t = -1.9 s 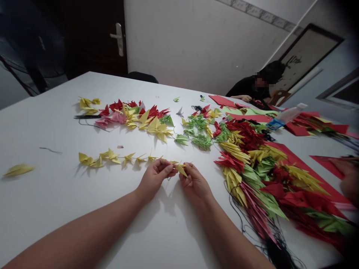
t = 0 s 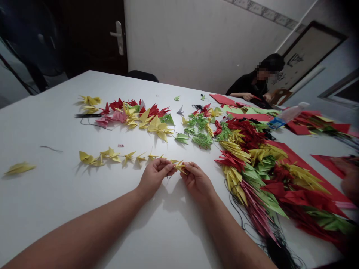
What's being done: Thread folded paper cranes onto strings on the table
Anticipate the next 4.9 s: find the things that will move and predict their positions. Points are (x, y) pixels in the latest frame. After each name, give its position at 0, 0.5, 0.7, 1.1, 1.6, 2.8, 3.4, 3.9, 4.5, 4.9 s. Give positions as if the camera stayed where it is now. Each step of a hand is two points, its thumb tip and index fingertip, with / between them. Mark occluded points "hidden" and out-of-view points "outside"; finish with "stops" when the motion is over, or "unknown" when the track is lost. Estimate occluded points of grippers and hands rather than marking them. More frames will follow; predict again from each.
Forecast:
left hand: (174, 163)/(171, 164) (176, 164)/(171, 165) (176, 165)/(171, 165) (174, 164)/(171, 165) (175, 166)/(173, 167) (178, 168)/(175, 165) (173, 166)/(172, 167) (178, 172)/(177, 175) (176, 176)/(178, 181) (176, 179)/(178, 178)
right hand: (184, 163)/(188, 166) (184, 163)/(187, 166) (184, 164)/(187, 167) (186, 162)/(188, 166) (188, 162)/(190, 163) (183, 162)/(186, 164) (183, 163)/(186, 166) (192, 160)/(193, 162) (198, 157)/(199, 159) (197, 158)/(198, 158)

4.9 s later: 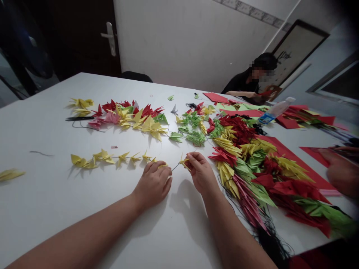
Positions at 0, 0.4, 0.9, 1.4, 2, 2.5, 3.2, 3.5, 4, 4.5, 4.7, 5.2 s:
left hand: (169, 177)/(172, 176) (163, 170)/(162, 161) (177, 181)/(169, 156) (174, 175)/(174, 168) (173, 176)/(174, 167) (172, 175)/(173, 167) (170, 173)/(175, 164) (170, 173)/(174, 164) (170, 172)/(170, 157) (162, 167)/(165, 161) (160, 165)/(165, 155) (163, 166)/(164, 156)
right hand: (188, 155)/(189, 156) (182, 157)/(184, 159) (180, 159)/(181, 161) (176, 162)/(179, 166) (187, 155)/(191, 158) (210, 148)/(211, 149) (179, 182)/(176, 167) (182, 171)/(182, 167) (179, 169)/(183, 173) (183, 166)/(186, 171) (182, 167)/(184, 172) (184, 164)/(184, 171)

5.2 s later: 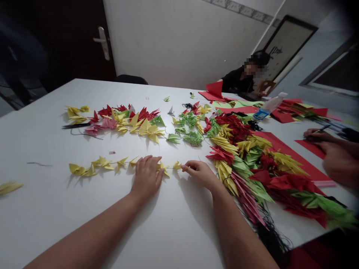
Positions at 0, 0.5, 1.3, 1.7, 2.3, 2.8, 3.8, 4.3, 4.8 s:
string of yellow paper cranes: (127, 164) (128, 164) (128, 165) (132, 166) (131, 167) (132, 166) stops
left hand: (162, 169)/(162, 159) (161, 171)/(166, 166) (168, 181)/(170, 171) (87, 177)/(76, 165) (75, 172)/(76, 167) (71, 172)/(75, 167) (68, 177)/(72, 162) (79, 175)/(78, 164) (75, 179)/(81, 170)
right hand: (182, 166)/(183, 173) (181, 166)/(184, 171) (188, 161)/(190, 167) (187, 162)/(189, 167) (186, 163)/(188, 167) (187, 161)/(189, 166) stops

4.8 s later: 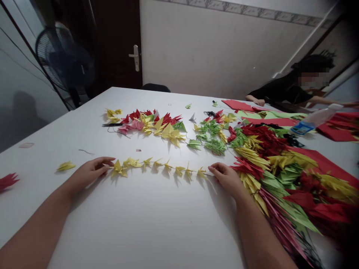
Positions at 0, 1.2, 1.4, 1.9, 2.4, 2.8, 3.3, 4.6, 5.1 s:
left hand: (112, 166)/(115, 160) (118, 173)/(120, 161) (119, 172)/(121, 162) (123, 172)/(124, 170) (110, 163)/(109, 163) (106, 158)/(106, 158) (107, 157)/(104, 157) stops
right hand: (208, 167)/(210, 171) (207, 167)/(209, 171) (207, 167)/(209, 171) (207, 167)/(209, 171) (209, 167)/(211, 169) (215, 163)/(215, 164) (218, 163)/(218, 163) (202, 170)/(200, 164) (206, 167)/(203, 163)

